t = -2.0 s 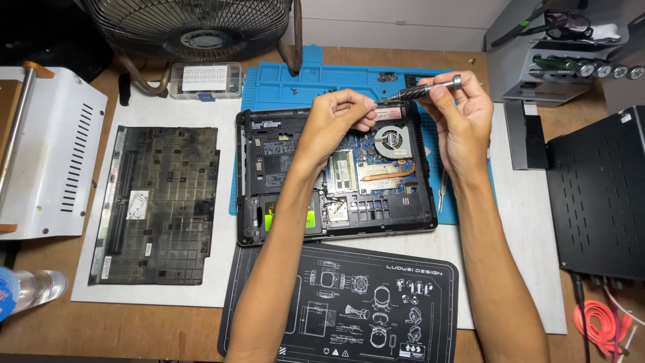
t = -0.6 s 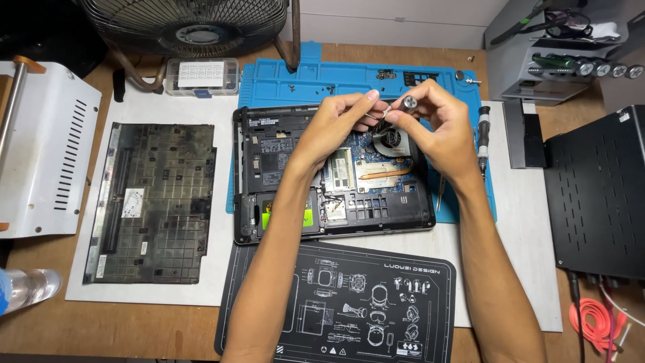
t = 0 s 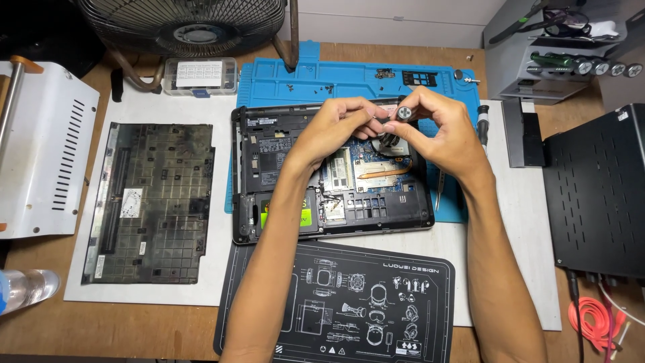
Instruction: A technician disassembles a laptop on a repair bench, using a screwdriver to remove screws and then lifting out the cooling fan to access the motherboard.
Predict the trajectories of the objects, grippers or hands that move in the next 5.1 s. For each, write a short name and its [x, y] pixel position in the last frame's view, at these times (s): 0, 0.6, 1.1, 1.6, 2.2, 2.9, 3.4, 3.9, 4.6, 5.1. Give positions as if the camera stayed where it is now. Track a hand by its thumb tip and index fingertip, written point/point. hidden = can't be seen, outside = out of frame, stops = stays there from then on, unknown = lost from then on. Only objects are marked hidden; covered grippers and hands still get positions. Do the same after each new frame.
black precision screwdriver with silver cap: [396, 122] [394, 125] [393, 127] [395, 134] [399, 128] [398, 131] [397, 131] [395, 133] [392, 135] [396, 132]
left hand: [374, 109]/[388, 113] [374, 122]/[387, 125] [375, 127]/[387, 129] [396, 156]/[394, 133] [393, 144]/[404, 133] [389, 152]/[412, 142] [400, 154]/[412, 141] [405, 158]/[415, 141] [409, 152]/[407, 151] [407, 159]/[409, 145]
right hand: [391, 123]/[396, 119] [387, 129]/[393, 124] [385, 130]/[391, 124] [379, 139]/[391, 131] [394, 129]/[396, 116] [389, 134]/[394, 120] [388, 136]/[392, 122] [383, 137]/[390, 122] [378, 143]/[387, 129] [385, 137]/[393, 125]

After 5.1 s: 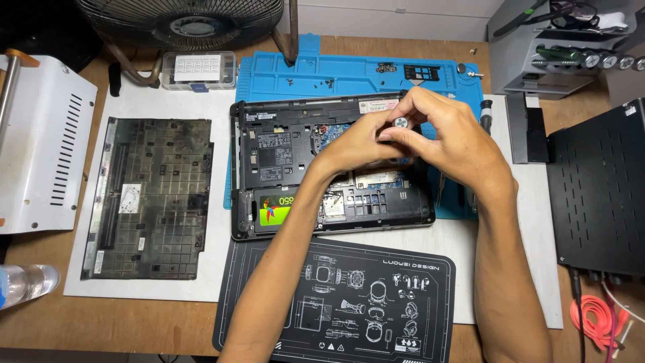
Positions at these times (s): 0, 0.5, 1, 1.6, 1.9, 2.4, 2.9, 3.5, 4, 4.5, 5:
left hand: [408, 155]/[410, 140] [404, 153]/[401, 136] [407, 153]/[413, 124] [401, 152]/[410, 126] [401, 153]/[410, 129] [402, 152]/[408, 127] [403, 150]/[408, 127] [403, 148]/[405, 131] [400, 148]/[406, 128] [398, 145]/[403, 129] [395, 144]/[402, 133]

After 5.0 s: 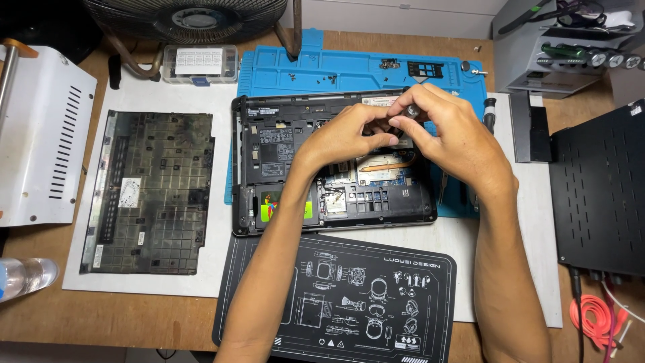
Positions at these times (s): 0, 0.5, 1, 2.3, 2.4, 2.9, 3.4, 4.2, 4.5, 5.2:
black precision screwdriver with silver cap: [406, 117] [406, 117] [406, 117] [406, 118] [406, 118] [404, 120] [400, 121] [332, 61] [293, 46] [375, 107]
left hand: [399, 141]/[406, 130] [401, 143]/[408, 130] [401, 141]/[406, 131] [403, 143]/[407, 132] [405, 145]/[406, 133] [405, 147]/[397, 133] [396, 143]/[396, 141] [339, 82]/[347, 64] [303, 63]/[314, 42] [366, 129]/[368, 114]
right hand: [395, 118]/[394, 112] [396, 118]/[394, 114] [396, 118]/[395, 114] [394, 118]/[394, 114] [394, 118]/[394, 115] [393, 120]/[393, 116] [392, 124]/[393, 117] [396, 119]/[397, 104] [388, 122]/[394, 117] [370, 115]/[370, 95]

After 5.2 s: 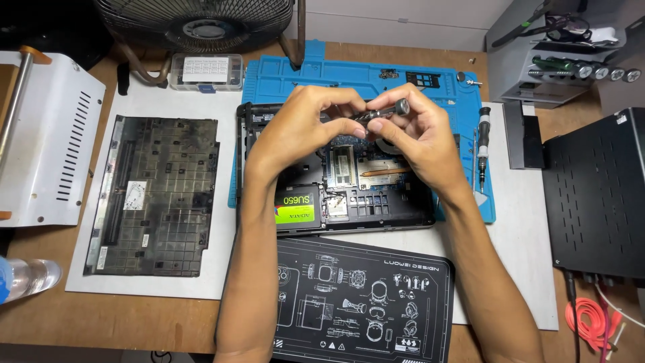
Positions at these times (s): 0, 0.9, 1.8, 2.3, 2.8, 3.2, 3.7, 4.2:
black precision screwdriver with silver cap: [377, 114] [329, 74] [304, 68] [313, 78] [308, 69] [314, 91] [354, 148] [356, 159]
left hand: [368, 135]/[371, 120] [272, 90]/[278, 85] [260, 88]/[264, 84] [263, 92]/[267, 87] [260, 91]/[265, 88] [256, 90]/[265, 86] [282, 131]/[300, 127] [320, 174]/[323, 159]
right hand: [372, 121]/[373, 103] [331, 74]/[333, 70] [301, 67]/[303, 66] [317, 72]/[321, 69] [307, 64]/[310, 64] [323, 87]/[323, 83] [364, 140]/[364, 141] [371, 149]/[370, 151]

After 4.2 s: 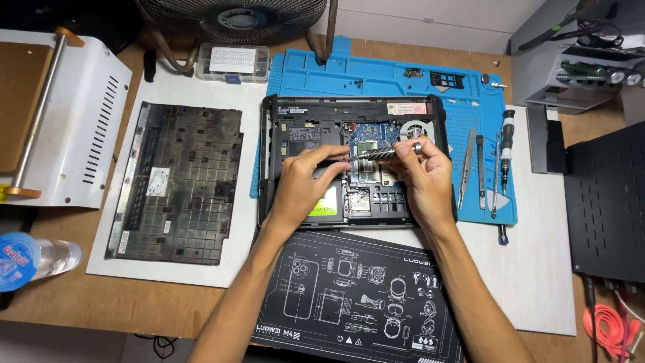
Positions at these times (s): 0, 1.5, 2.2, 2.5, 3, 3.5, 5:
black precision screwdriver with silver cap: [384, 153] [381, 156] [388, 152] [389, 153] [394, 150] [388, 163] [350, 172]
left hand: [349, 166]/[353, 152] [345, 163]/[347, 159] [346, 155]/[351, 156] [349, 156]/[351, 160] [358, 164]/[359, 164] [323, 146]/[341, 139] [318, 146]/[342, 147]
right hand: [401, 144]/[398, 147] [396, 148]/[394, 147] [404, 145]/[401, 145] [403, 145]/[399, 145] [395, 151]/[401, 140] [390, 170]/[422, 148] [350, 182]/[361, 161]

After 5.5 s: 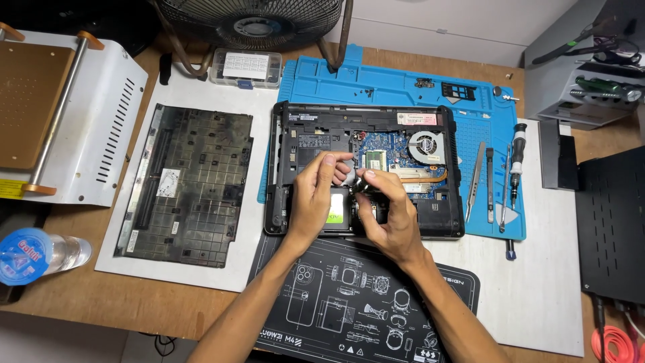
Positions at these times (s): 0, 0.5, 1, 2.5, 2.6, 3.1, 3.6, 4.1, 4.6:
black precision screwdriver with silver cap: [360, 183] [361, 181] [361, 182] [358, 184] [358, 184] [358, 186] [395, 165] stops
left hand: [330, 157]/[353, 158] [330, 157]/[353, 158] [331, 156]/[352, 158] [333, 158]/[353, 160] [333, 157]/[353, 160] [334, 158]/[353, 160] [339, 159]/[355, 160] [364, 178]/[370, 170] [363, 179]/[364, 177]
right hand: [357, 194]/[366, 175] [355, 194]/[365, 173] [355, 196]/[367, 175] [353, 197]/[363, 176] [354, 197]/[362, 174] [353, 198]/[365, 177] [386, 177]/[399, 150] [387, 175]/[401, 152] [383, 177]/[397, 156]

